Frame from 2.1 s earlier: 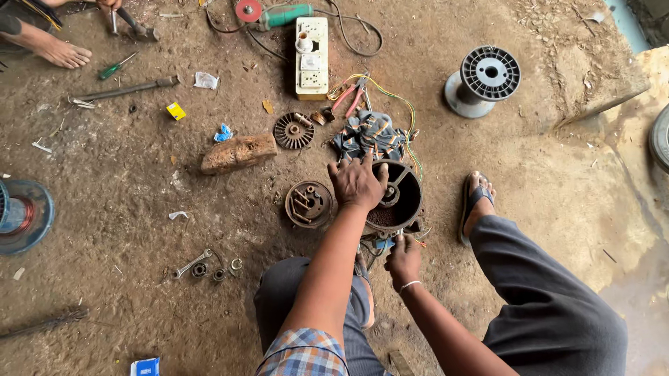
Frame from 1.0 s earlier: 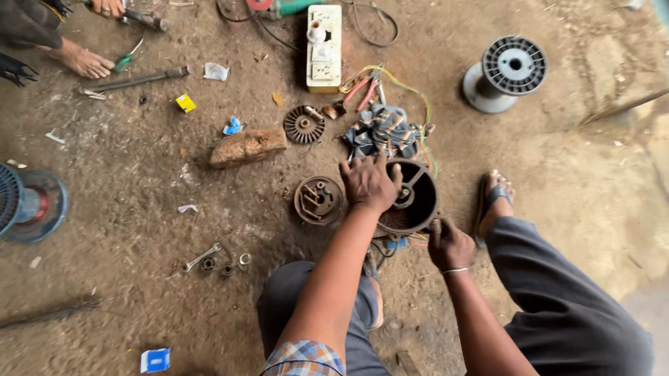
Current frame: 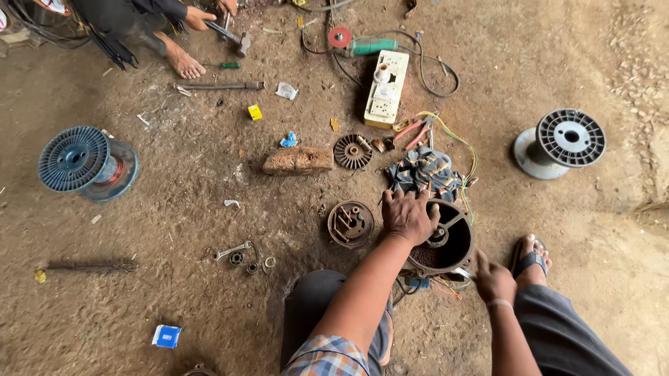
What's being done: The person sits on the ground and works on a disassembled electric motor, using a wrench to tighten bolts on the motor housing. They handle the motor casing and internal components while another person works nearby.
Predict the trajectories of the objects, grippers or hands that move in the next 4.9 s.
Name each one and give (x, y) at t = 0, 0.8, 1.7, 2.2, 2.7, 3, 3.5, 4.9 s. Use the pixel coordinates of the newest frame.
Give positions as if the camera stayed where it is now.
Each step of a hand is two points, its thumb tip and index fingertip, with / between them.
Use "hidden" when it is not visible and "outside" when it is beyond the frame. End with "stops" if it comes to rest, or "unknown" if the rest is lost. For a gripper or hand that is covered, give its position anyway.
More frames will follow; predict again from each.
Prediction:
rusty electric motor housing: (439, 240) (439, 242) (444, 248) (406, 261) stops
small steel wrench: (462, 273) hidden hidden hidden hidden hidden (490, 350) (490, 350)
grey and orange striped rag: (423, 173) (423, 173) (585, 225) (503, 296) (492, 306) (489, 295) (469, 266) (498, 264)
left hand: (434, 205)/(422, 191) (429, 217)/(416, 201) (456, 206)/(443, 178) (514, 260)/(537, 249) (529, 266)/(536, 255) (518, 254)/(522, 244) (479, 254)/(480, 251) (519, 199)/(533, 196)
right hand: (478, 243)/(481, 263) (470, 231)/(469, 232) outside/(652, 202) (535, 295)/(553, 264) (511, 330)/(523, 294) (515, 350)/(483, 319) (479, 339)/(460, 346) outside

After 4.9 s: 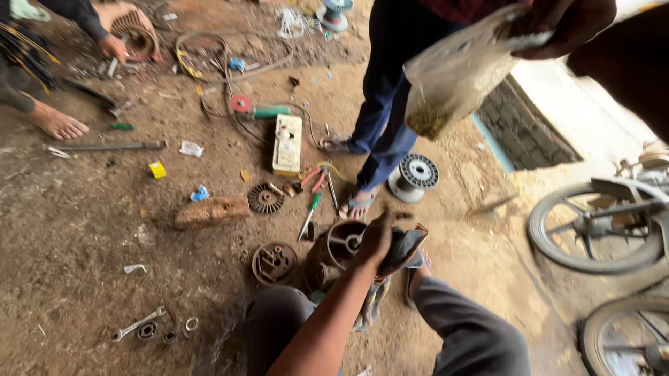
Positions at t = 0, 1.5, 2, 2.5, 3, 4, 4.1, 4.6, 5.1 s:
grey and orange striped rag: (399, 254) (445, 166) (428, 184) (353, 275) (350, 272) (343, 264) (340, 268) (336, 268) (331, 279)
handful of green snack bits: hidden hidden hidden hidden hidden (405, 270) (409, 272) (422, 314) hidden
left hand: (401, 209)/(408, 208) (437, 112)/(423, 109) (427, 134)/(420, 132) (350, 222)/(354, 214) (349, 228)/(353, 229) (329, 229)/(331, 228) (326, 234)/(327, 236) (325, 223)/(324, 226) (327, 190)/(333, 202)
right hand: (543, 119)/(521, 105) (458, 67)/(460, 71) (478, 50)/(464, 58) (493, 60)/(472, 84) (474, 45)/(463, 61) (420, 289)/(401, 259) (423, 289)/(401, 254) (438, 297)/(412, 259) (450, 257)/(426, 228)

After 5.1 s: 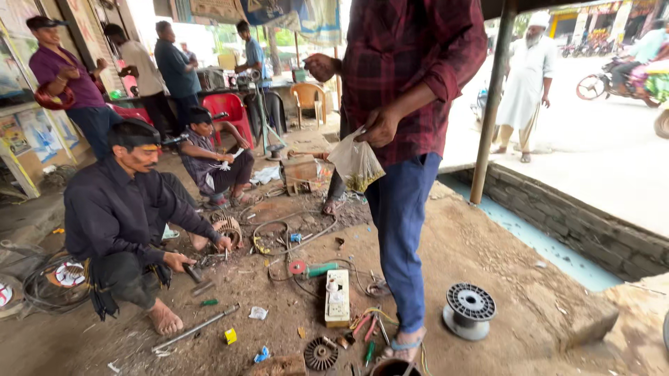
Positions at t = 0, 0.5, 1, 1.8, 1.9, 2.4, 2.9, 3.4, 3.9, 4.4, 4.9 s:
rusty electric motor housing: (395, 369) (395, 369) (395, 369) (395, 369) (395, 369) (395, 369) (395, 369) outside outside outside outside
small steel wrench: outside outside outside outside outside outside outside outside outside outside (412, 366)
left hand: (363, 331)/(372, 344) outside outside outside outside outside outside outside (374, 349)/(356, 367) (361, 331)/(345, 342) (364, 329)/(349, 338)
right hand: outside/(442, 351) outside outside outside outside outside outside outside outside outside outside

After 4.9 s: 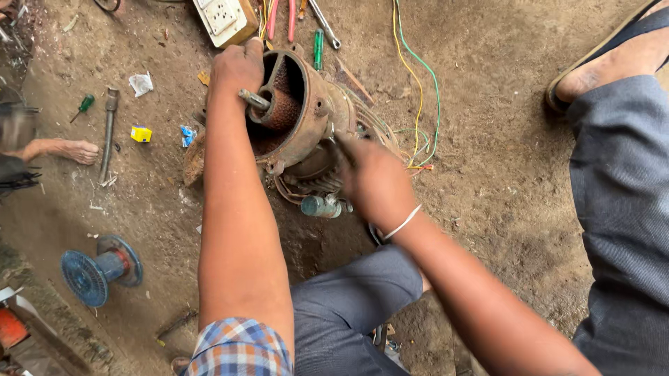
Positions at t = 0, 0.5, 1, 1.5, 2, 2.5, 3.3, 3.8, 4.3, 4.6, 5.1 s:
rusty electric motor housing: (305, 125) (307, 136) (308, 124) (302, 125) (313, 129) (303, 126) (305, 130) (301, 130) (307, 135) (302, 129) (310, 140)
small steel wrench: (332, 136) (334, 118) (357, 102) (328, 127) (348, 114) (338, 127) (351, 121) (333, 126) (341, 125) (331, 125) (331, 115)
left hand: (254, 33)/(249, 56) (250, 50)/(244, 67) (244, 37)/(239, 57) (247, 40)/(241, 62) (252, 35)/(245, 54) (243, 38)/(240, 61) (242, 42)/(238, 62) (246, 43)/(241, 66) (240, 49)/(239, 69) (237, 48)/(234, 68) (251, 59)/(245, 70)
right hand: (338, 153)/(337, 129) (329, 108)/(334, 75) (367, 113)/(374, 108) (344, 115)/(354, 115) (365, 97)/(376, 108) (351, 123)/(355, 123) (363, 119)/(374, 120) (345, 107)/(354, 107) (356, 114)/(371, 117) (346, 121)/(360, 132) (317, 69)/(345, 82)

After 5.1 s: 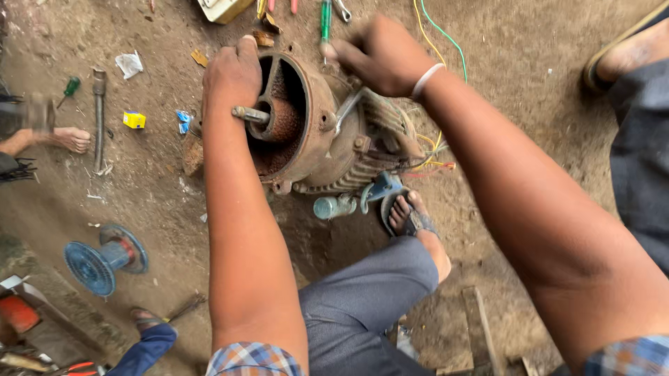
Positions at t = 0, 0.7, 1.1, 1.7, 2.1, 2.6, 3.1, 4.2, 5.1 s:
rusty electric motor housing: (319, 127) (312, 124) (310, 128) (310, 126) (309, 126) (314, 127) (312, 126) (305, 125) (332, 139)
small steel wrench: (348, 108) (344, 134) (345, 111) (348, 139) (340, 132) (348, 123) (337, 139) (346, 122) (394, 145)
left hand: (250, 38)/(243, 50) (234, 33)/(236, 59) (237, 41)/(238, 60) (228, 43)/(231, 70) (237, 40)/(236, 65) (234, 42)/(233, 67) (231, 42)/(233, 67) (239, 43)/(237, 60) (296, 63)/(290, 75)
right hand: (329, 50)/(360, 64) (362, 117)/(378, 135) (329, 63)/(360, 74) (366, 147)/(376, 151) (348, 94)/(366, 111) (362, 112)/(371, 102) (346, 129)/(360, 142) (367, 38)/(370, 60) (403, 110)/(419, 116)

